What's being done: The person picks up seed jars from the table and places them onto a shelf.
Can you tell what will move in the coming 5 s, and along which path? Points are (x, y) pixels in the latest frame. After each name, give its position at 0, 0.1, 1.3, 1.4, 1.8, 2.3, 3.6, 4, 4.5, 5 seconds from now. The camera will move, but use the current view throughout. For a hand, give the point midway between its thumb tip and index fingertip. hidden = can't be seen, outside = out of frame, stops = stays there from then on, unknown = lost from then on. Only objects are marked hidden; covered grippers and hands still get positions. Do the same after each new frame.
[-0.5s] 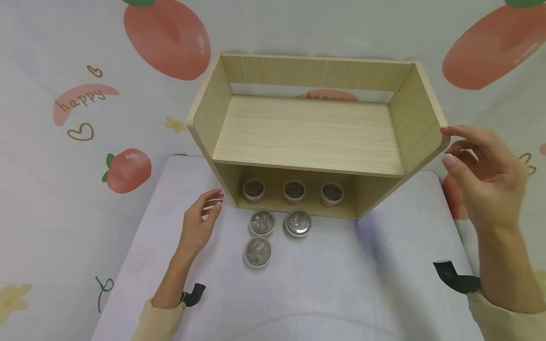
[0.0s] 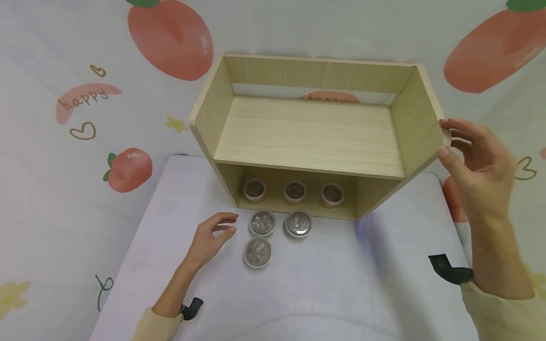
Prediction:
clear seed jar with silver lid: (258, 253) (258, 253) (259, 252) (258, 252) (260, 252) (260, 253) (260, 243) (258, 237) (259, 223) (257, 196)
left hand: (233, 224) (234, 226) (251, 253) (252, 254) (256, 255) (258, 255) (258, 246) (257, 239) (258, 225) (256, 197)
right hand: (445, 136) (444, 134) (435, 131) (435, 131) (435, 130) (434, 129) (436, 131) (435, 134) (435, 136) (440, 135)

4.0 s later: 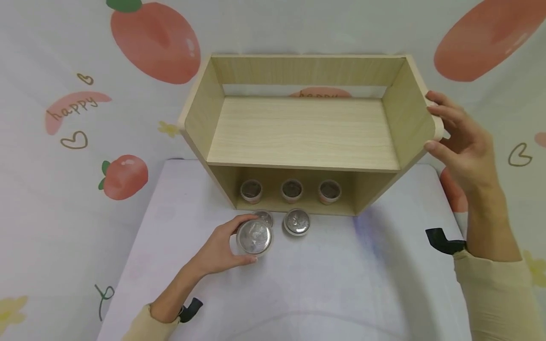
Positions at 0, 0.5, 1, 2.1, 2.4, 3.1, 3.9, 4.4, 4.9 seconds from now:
clear seed jar with silver lid: (254, 238) (254, 224) (250, 197) (249, 135) (247, 126) (251, 122) stops
left hand: (254, 240) (254, 226) (250, 198) (248, 128) (246, 118) (249, 113) (245, 118) (232, 137) (229, 167)

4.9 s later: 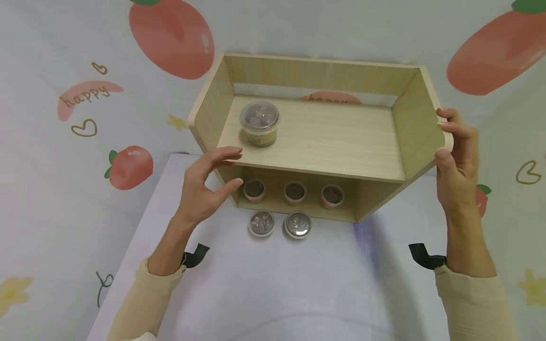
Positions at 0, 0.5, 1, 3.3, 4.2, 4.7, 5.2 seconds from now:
left hand: (236, 166) (239, 191) (249, 211) (260, 223) (260, 223) (260, 223) (266, 225)

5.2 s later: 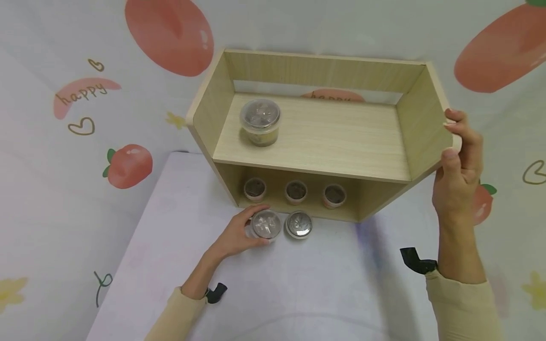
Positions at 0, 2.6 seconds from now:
clear seed jar with silver lid: (265, 225) (285, 205)
left hand: (267, 225) (287, 203)

